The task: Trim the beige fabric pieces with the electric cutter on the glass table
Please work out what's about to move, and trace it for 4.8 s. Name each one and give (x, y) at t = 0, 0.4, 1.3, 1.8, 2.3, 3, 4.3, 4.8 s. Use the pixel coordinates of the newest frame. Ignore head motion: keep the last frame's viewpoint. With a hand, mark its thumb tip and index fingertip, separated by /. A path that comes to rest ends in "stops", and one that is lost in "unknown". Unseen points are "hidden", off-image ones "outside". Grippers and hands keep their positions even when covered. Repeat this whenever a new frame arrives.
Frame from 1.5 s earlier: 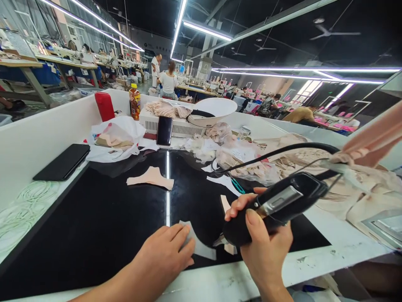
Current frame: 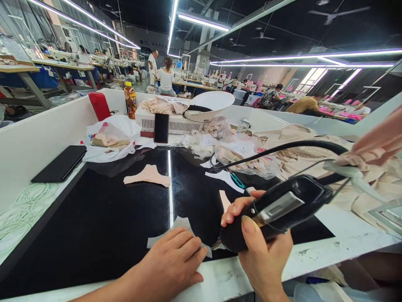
black electric cutter: (276, 211) (281, 219) (232, 202) (192, 194) (188, 193) (185, 198) (219, 188) (220, 193)
sheer beige fabric piece: (182, 227) (181, 227) (178, 234) (164, 241) (158, 243) (159, 244) (178, 239) (178, 241)
left hand: (203, 278)/(206, 252) (203, 278)/(206, 251) (148, 249)/(158, 233) (151, 254)/(155, 241) (142, 235)/(153, 231) (135, 238)/(156, 236) (167, 277)/(186, 226) (163, 284)/(187, 225)
right hand: (241, 211)/(251, 196) (246, 221)/(255, 203) (203, 206)/(216, 190) (165, 200)/(182, 185) (160, 199)/(175, 185) (159, 205)/(174, 188) (192, 189)/(213, 171) (192, 192)/(212, 172)

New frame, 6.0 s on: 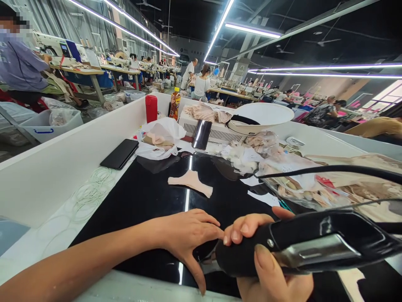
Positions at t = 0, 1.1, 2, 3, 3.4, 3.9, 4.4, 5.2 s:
black electric cutter: (307, 245) (326, 231) (315, 237) (346, 271) (347, 267) (370, 242) (330, 241) (331, 235)
sheer beige fabric piece: (212, 262) (213, 247) (211, 247) (213, 246) (215, 244) (224, 246) (221, 249) (225, 245)
left hand: (208, 301)/(231, 249) (214, 276)/(222, 240) (215, 295)/(224, 244) (214, 298)/(224, 247) (215, 279)/(224, 237) (215, 250)/(216, 258) (210, 262)/(224, 260) (209, 276)/(226, 260)
right hand: (259, 238)/(276, 211) (280, 218)/(309, 206) (268, 226)/(295, 210) (288, 262)/(304, 230) (289, 254)/(310, 229) (315, 225)/(349, 216) (280, 229)/(308, 214) (288, 221)/(314, 209)

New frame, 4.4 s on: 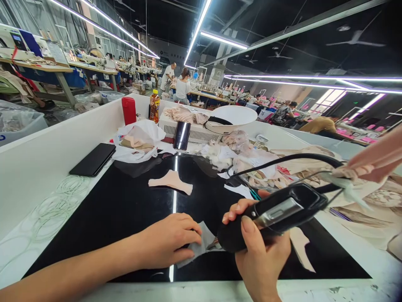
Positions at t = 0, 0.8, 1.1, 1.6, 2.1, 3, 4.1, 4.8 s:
black electric cutter: (274, 216) (275, 211) (274, 220) (272, 222) (270, 229) (294, 223) (313, 226) (307, 223)
left hand: (191, 256)/(203, 251) (191, 269)/(205, 251) (191, 271)/(207, 251) (193, 271)/(209, 253) (192, 273)/(207, 253) (200, 279)/(211, 257) (197, 282)/(209, 259) (193, 237)/(200, 227)
right hand: (242, 212)/(261, 197) (247, 205)/(266, 192) (242, 214)/(260, 199) (239, 215)/(257, 199) (237, 224)/(252, 204) (258, 213)/(279, 202) (276, 213)/(299, 201) (272, 212)/(290, 203)

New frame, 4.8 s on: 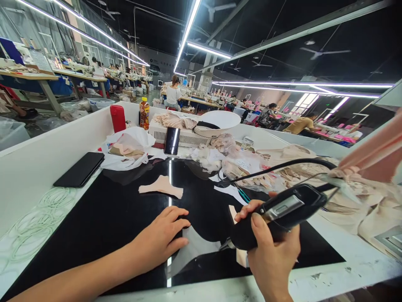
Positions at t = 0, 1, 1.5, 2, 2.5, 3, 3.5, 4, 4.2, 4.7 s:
black electric cutter: (280, 215) (264, 183) stops
sheer beige fabric piece: (191, 246) (177, 214) (164, 184) stops
sheer beige fabric piece: hidden hidden hidden hidden (241, 232) (241, 232) (241, 232) (242, 233) (247, 220) (275, 193)
left hand: (185, 241)/(192, 230) (174, 209)/(175, 208) (155, 183)/(159, 184) (155, 185)/(160, 188) (154, 184)/(159, 185) (171, 201)/(174, 200) (226, 265)/(233, 257) (234, 263)/(237, 256) (237, 264)/(235, 255) (231, 262)/(234, 255)
right hand: (251, 208)/(267, 198) (185, 211)/(186, 214) (171, 180)/(166, 183) (169, 184)/(165, 187) (166, 210)/(161, 209) (252, 252)/(247, 250) (247, 251)/(237, 250) (253, 231)/(248, 235) (257, 210)/(252, 216) (312, 201)/(295, 201)

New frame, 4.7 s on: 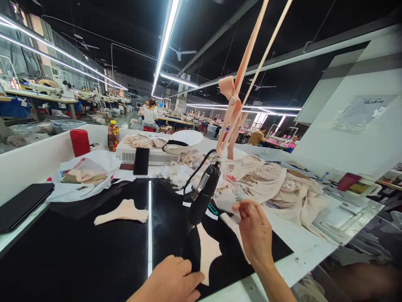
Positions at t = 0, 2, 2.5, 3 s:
sheer beige fabric piece: (227, 202) (144, 281) outside (135, 294)
left hand: (199, 286)/(202, 277) (141, 266)/(136, 265) (150, 283)/(144, 286) (144, 252)/(141, 265)

